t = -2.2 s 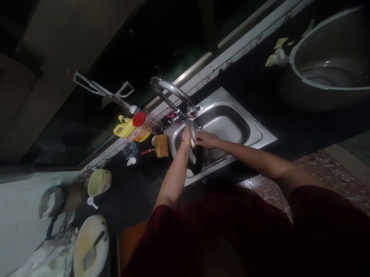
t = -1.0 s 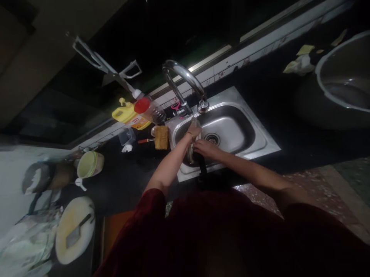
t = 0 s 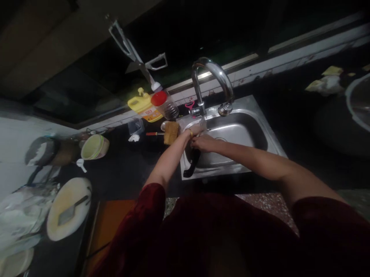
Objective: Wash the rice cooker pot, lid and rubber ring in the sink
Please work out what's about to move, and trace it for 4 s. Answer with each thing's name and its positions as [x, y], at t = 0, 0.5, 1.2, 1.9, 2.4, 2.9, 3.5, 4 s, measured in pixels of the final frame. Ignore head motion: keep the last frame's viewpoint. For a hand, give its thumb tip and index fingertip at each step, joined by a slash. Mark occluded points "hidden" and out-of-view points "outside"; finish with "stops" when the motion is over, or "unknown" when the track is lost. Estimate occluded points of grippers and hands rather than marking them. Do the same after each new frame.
right hand: [196, 148]/[193, 148] [195, 135]/[195, 136] [202, 133]/[203, 135] [201, 131]/[201, 132] [198, 129]/[197, 129] unknown

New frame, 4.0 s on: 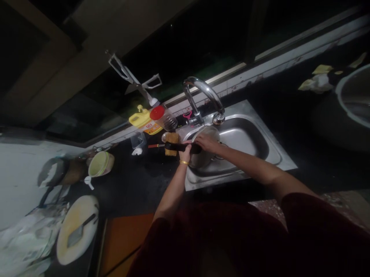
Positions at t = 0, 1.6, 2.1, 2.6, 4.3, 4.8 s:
left hand: [190, 144]/[191, 144] [193, 147]/[194, 147] [194, 149]/[195, 148] [194, 154]/[193, 151] [199, 145]/[199, 143] [198, 144]/[199, 143]
right hand: [195, 143]/[193, 145] [201, 134]/[199, 129] unknown

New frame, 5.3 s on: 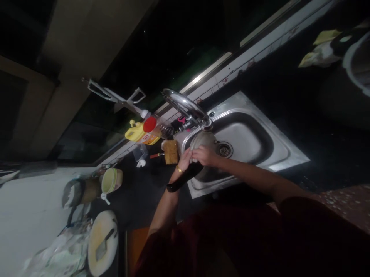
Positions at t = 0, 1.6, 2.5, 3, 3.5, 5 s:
left hand: [193, 149]/[193, 147] [204, 136]/[202, 138] [200, 154]/[195, 155] [191, 152]/[188, 156] [187, 148]/[188, 154] [184, 153]/[187, 159]
right hand: [197, 148]/[194, 150] [203, 134]/[199, 134] [193, 144]/[191, 145] [194, 138]/[192, 137] [198, 138]/[196, 140] [195, 136]/[194, 140]

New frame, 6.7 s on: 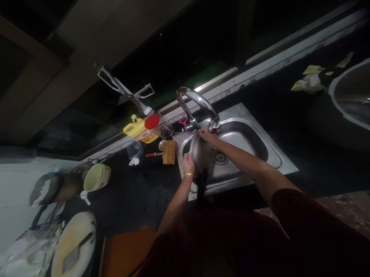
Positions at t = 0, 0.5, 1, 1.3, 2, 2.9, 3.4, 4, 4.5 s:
metal cooker lid with black handle: [202, 155] [199, 154] [202, 154] [207, 152] [222, 145] [218, 151] [208, 151] [199, 154] [194, 150]

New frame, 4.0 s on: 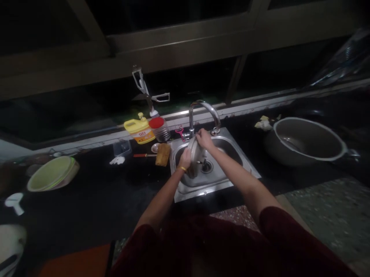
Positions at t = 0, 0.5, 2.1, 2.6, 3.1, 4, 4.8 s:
metal cooker lid with black handle: [195, 156] [192, 153] [200, 151] [202, 152] [203, 150] [205, 152] [206, 152]
steel wool scrubber: hidden hidden hidden hidden [203, 152] hidden [209, 144]
left hand: [189, 149]/[192, 151] [187, 140]/[191, 144] [193, 137]/[196, 140] [198, 138]/[199, 141] [196, 136]/[199, 141] [201, 138]/[202, 143] unknown
right hand: [196, 136]/[196, 137] [192, 156]/[189, 155] [198, 150]/[195, 151] [202, 145]/[199, 146] [200, 156]/[197, 154] [208, 145]/[205, 143] [206, 144]/[206, 143]

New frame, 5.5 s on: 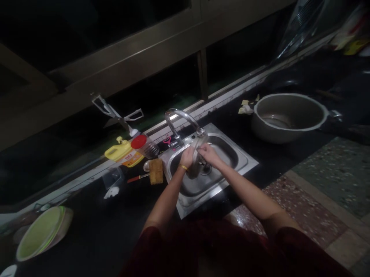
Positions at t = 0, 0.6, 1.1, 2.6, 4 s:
metal cooker lid with black handle: [196, 156] [194, 157] [196, 157] [199, 159] [190, 167]
left hand: [193, 146]/[194, 153] [191, 149]/[190, 147] [188, 155]/[186, 152] [193, 155]/[191, 155] [181, 159]/[180, 164]
right hand: [198, 150]/[197, 148] [194, 150]/[192, 148] [207, 141]/[206, 140] [201, 142]/[200, 144] [191, 150]/[190, 150]

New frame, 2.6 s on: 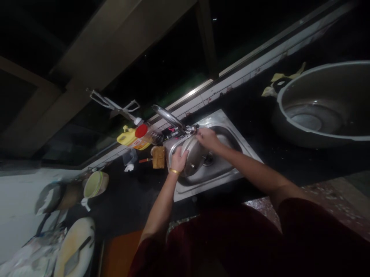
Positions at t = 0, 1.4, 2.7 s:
metal cooker lid with black handle: [193, 155] [184, 161] [188, 163]
left hand: [186, 151]/[185, 149] [175, 153]/[175, 157] [175, 156]/[174, 159]
right hand: [197, 138]/[196, 139] [187, 144]/[187, 143] [185, 156]/[180, 154]

